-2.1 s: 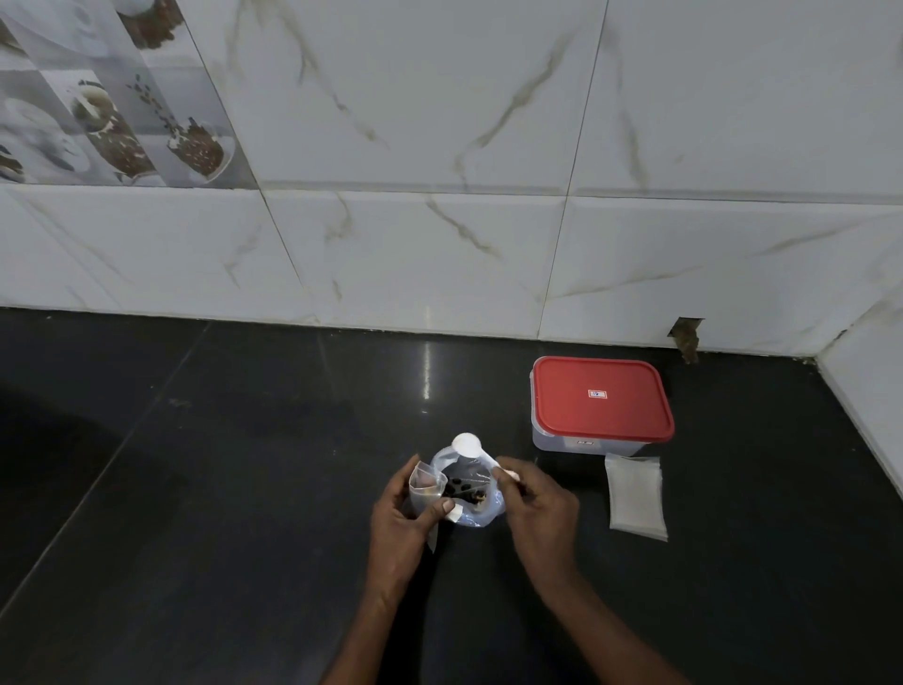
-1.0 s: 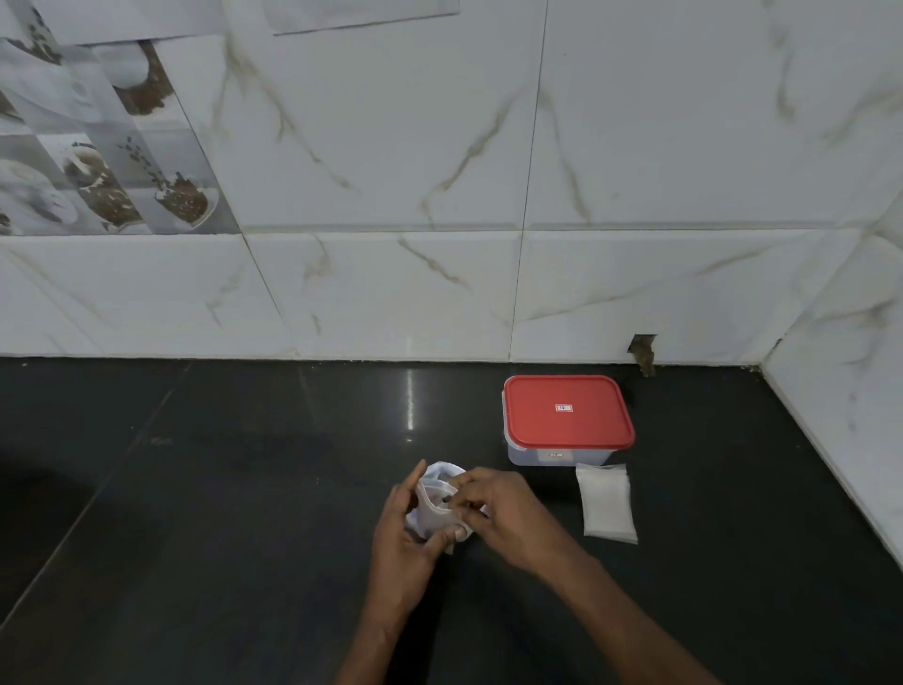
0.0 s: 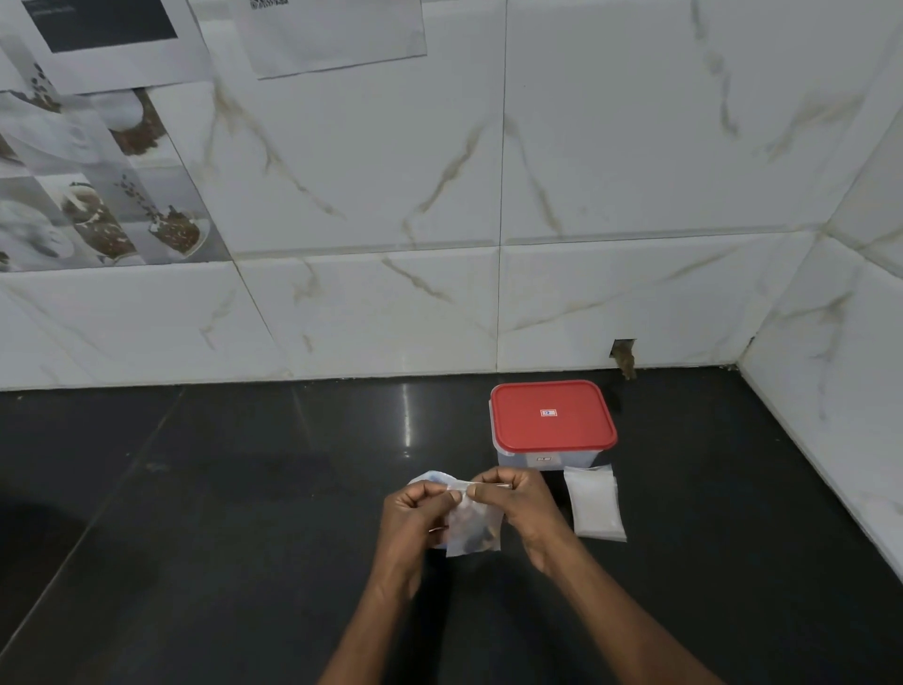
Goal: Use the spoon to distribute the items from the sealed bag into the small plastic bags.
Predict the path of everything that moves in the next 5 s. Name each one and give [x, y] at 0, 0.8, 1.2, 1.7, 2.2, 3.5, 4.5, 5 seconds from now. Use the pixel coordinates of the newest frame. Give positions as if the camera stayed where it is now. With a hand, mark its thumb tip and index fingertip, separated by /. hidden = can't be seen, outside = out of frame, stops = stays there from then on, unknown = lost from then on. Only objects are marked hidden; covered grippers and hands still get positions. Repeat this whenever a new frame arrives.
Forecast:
small clear zip bag: [473, 521] [485, 528] [493, 531] [500, 540] [504, 551] [549, 518] [526, 499] [527, 497]
left hand: [458, 501]/[464, 503] [469, 499]/[466, 513] [472, 504]/[471, 512] [489, 509]/[491, 520] [500, 519]/[505, 527] [526, 498]/[530, 501] [508, 538]/[522, 512] [525, 545]/[529, 505]
right hand: [472, 491]/[469, 492] [472, 498]/[472, 507] [488, 496]/[489, 499] [491, 505]/[493, 513] [514, 515]/[509, 524] [551, 490]/[550, 503] [532, 505]/[541, 518] [609, 481]/[615, 469]

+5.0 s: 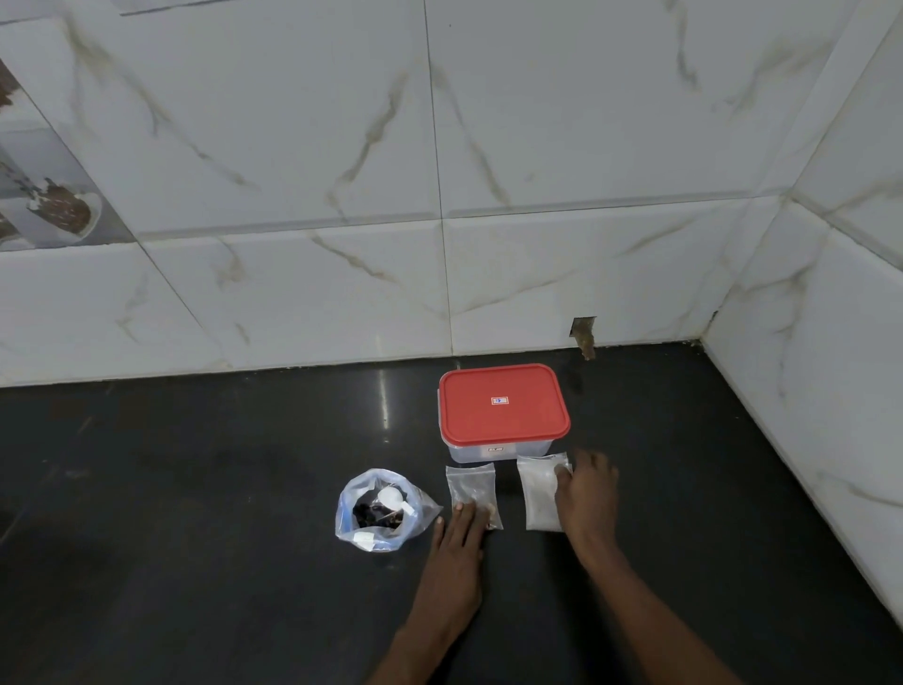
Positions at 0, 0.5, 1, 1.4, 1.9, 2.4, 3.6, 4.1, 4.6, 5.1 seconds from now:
white plastic measuring spoon: [397, 503] [397, 503] [397, 503] [397, 503] [397, 503] [397, 503] [374, 509] [391, 494] [408, 493] [429, 478]
small clear zip bag: [473, 494] [445, 493] stops
small clear zip bag: [542, 491] [507, 508] [486, 510] [477, 513] [427, 494] [320, 480] [325, 524] [336, 518] [358, 520] [389, 495]
blue-rimmed plastic bag of items: [381, 510] [381, 510] [381, 510] [381, 510] [381, 510] [381, 510] [381, 510] [381, 510] [380, 484] [300, 498]
left hand: [472, 544]/[480, 499] [492, 495]/[484, 479] [468, 505]/[462, 474] [456, 510]/[458, 478] [450, 520]/[409, 455] [340, 484]/[324, 463] [328, 513]/[342, 507] [345, 510]/[344, 496] [375, 511]/[365, 501] [397, 486]/[402, 495]
right hand: [563, 471]/[570, 457] [528, 507]/[523, 510] [482, 505]/[487, 499] [491, 498]/[485, 501] [450, 458]/[437, 459] [415, 471]/[412, 470] [386, 517]/[390, 529] [417, 494]/[411, 506] [436, 494]/[431, 506] [457, 482]/[452, 491]

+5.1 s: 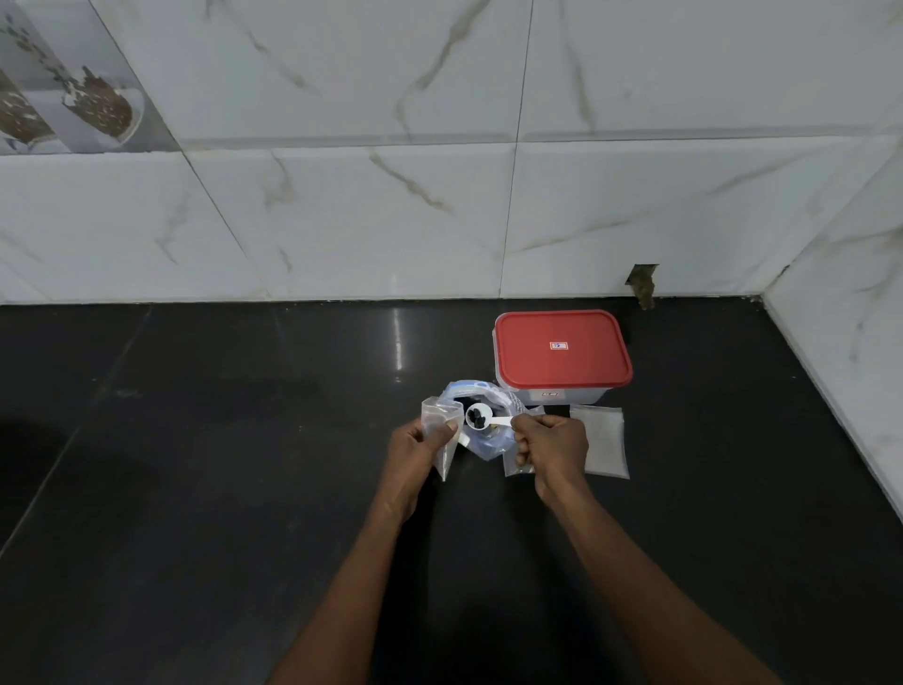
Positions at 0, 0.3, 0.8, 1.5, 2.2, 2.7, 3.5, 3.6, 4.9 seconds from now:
white plastic measuring spoon: [488, 418] [469, 425] [452, 407] [442, 414] [469, 439] [470, 439] [472, 439] [470, 433] [457, 460]
small clear zip bag: [443, 432] [412, 450] [419, 450] [421, 454] [417, 469] [419, 465] [425, 467] [426, 467] [422, 479]
left hand: [456, 424]/[459, 433] [428, 441]/[428, 451] [433, 447]/[429, 437] [435, 453]/[429, 441] [427, 464]/[439, 478] [427, 460]/[437, 470] [436, 470]/[442, 466] [438, 471]/[443, 464] [442, 490]/[440, 472]
right hand: [516, 424]/[512, 432] [498, 429]/[493, 436] [486, 411]/[481, 423] [476, 440]/[472, 436] [483, 480]/[481, 468] [485, 467]/[487, 461] [498, 441]/[494, 449] [499, 436]/[495, 445] [468, 466]/[469, 481]

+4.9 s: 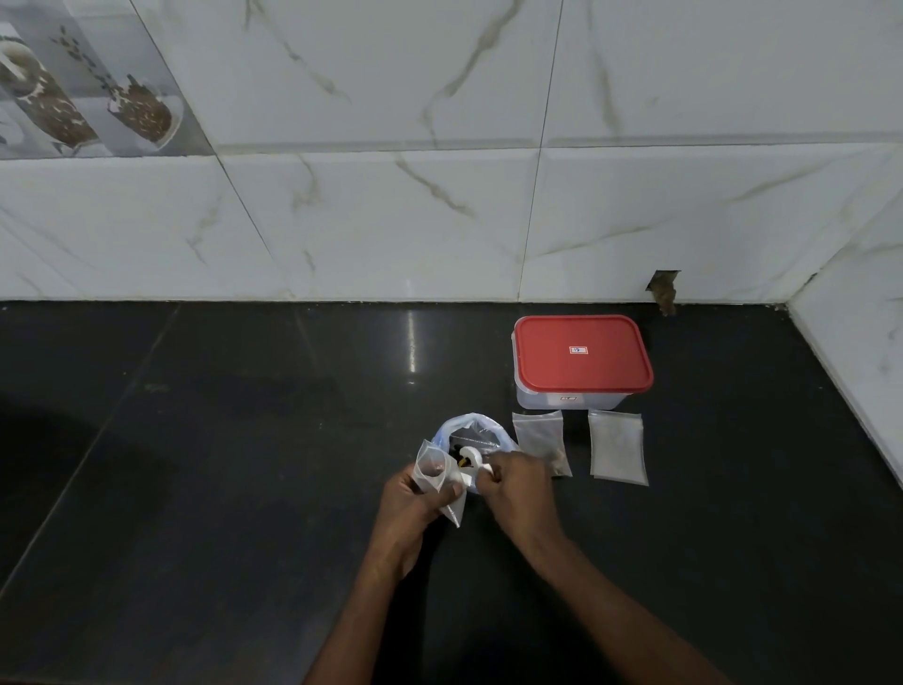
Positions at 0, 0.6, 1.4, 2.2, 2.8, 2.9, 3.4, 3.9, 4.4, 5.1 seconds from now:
white plastic measuring spoon: [476, 460] [473, 454] [480, 432] [463, 442] [483, 445] [477, 438] stops
small clear zip bag: [440, 479] [449, 475] [452, 470] [452, 465] [451, 465] [450, 463] [451, 470] [482, 449] [513, 441] [526, 431]
left hand: [460, 490]/[458, 472] [465, 484]/[461, 472] [471, 473]/[468, 462] [471, 460]/[469, 461] [478, 479]/[470, 467] [475, 479]/[469, 471] [479, 478]/[464, 467] [470, 468]/[439, 426] [497, 446]/[504, 439] [509, 463]/[505, 449]
right hand: [487, 467]/[487, 482] [491, 462]/[488, 476] [509, 440]/[509, 458] [495, 471]/[491, 463] [490, 445]/[489, 429] [466, 466]/[454, 450] [466, 454]/[462, 448] [501, 429]/[482, 425] [554, 400]/[548, 406] [538, 447]/[539, 413]

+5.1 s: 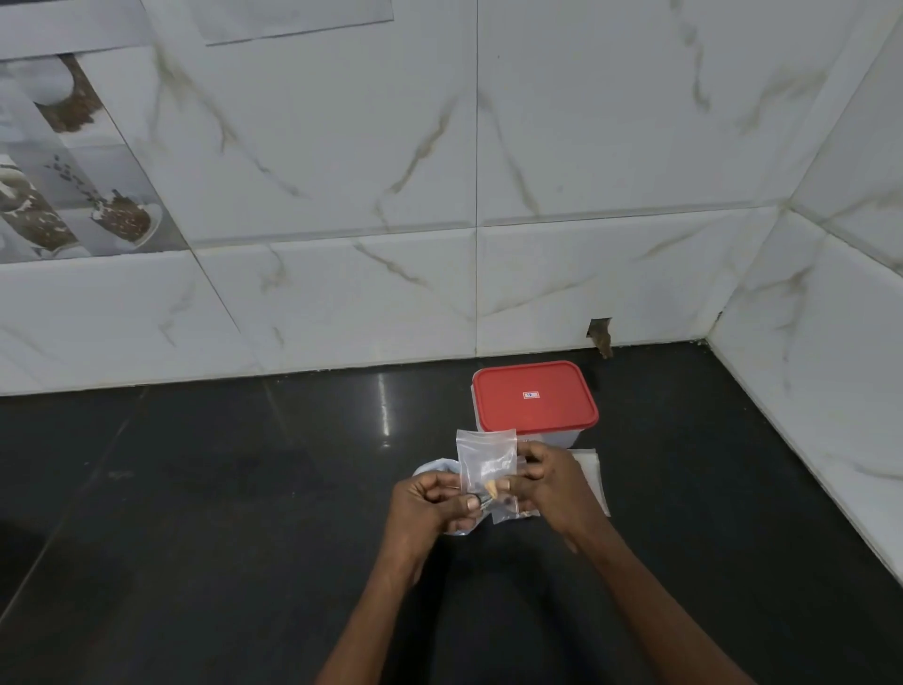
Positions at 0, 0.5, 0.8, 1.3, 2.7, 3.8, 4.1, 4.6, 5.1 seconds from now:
small clear zip bag: [488, 472] [481, 485] [484, 499] [491, 526] [469, 546] [514, 510] [526, 486] [512, 483] [516, 484]
left hand: [475, 505]/[470, 491] [473, 500]/[468, 497] [470, 500]/[465, 502] [467, 501]/[472, 500] [461, 523]/[464, 521] [502, 492]/[508, 493] [504, 462]/[510, 463] [523, 541]/[527, 506] [527, 554]/[518, 502]
right hand: [500, 486]/[498, 454] [497, 483]/[492, 472] [496, 489]/[489, 477] [485, 498]/[483, 491] [469, 516]/[467, 516] [529, 484]/[527, 486] [547, 490]/[542, 484] [528, 501]/[535, 509] [583, 477]/[596, 462]

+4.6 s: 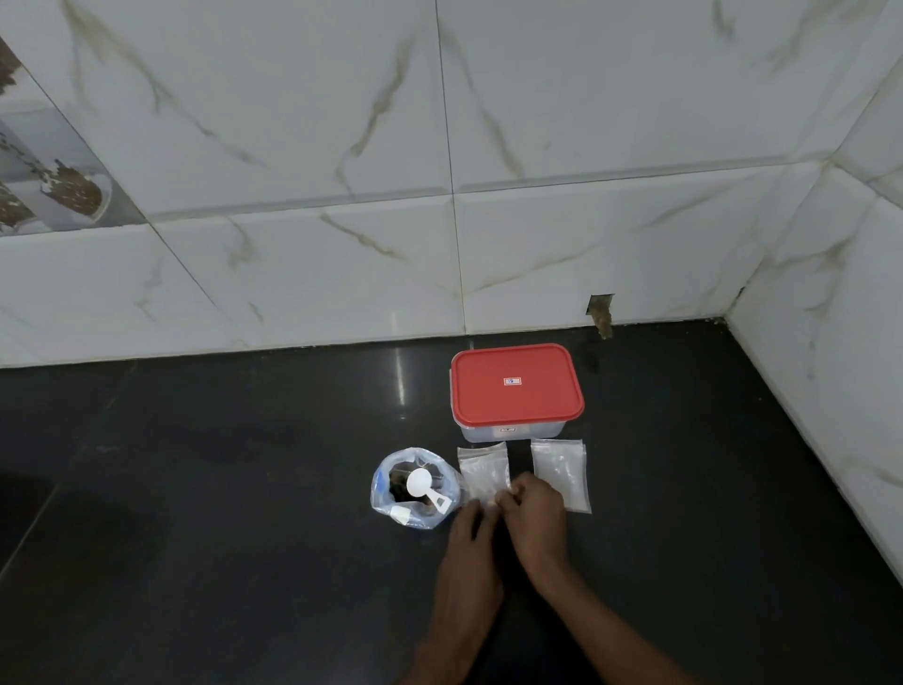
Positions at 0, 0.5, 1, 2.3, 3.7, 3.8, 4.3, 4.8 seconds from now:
white plastic measuring spoon: [426, 489] [426, 489] [426, 489] [426, 489] [423, 487] [430, 483] [422, 480] [436, 471]
small clear zip bag: [563, 473] [563, 473] [545, 480] [463, 506] [371, 528] [373, 528] [372, 523] [381, 508]
left hand: [490, 539]/[499, 501] [497, 549]/[494, 494] [521, 535]/[529, 497] [492, 500]/[416, 439] [402, 520]/[367, 493] [405, 519]/[373, 495] [394, 512]/[386, 497] [405, 507]/[373, 480]
right hand: [501, 495]/[508, 504] [565, 471]/[580, 455] [559, 467]/[560, 460] [451, 494]/[451, 490] [438, 488]/[443, 482] [439, 491]/[439, 480] [419, 517]/[420, 512] [458, 473]/[449, 473]

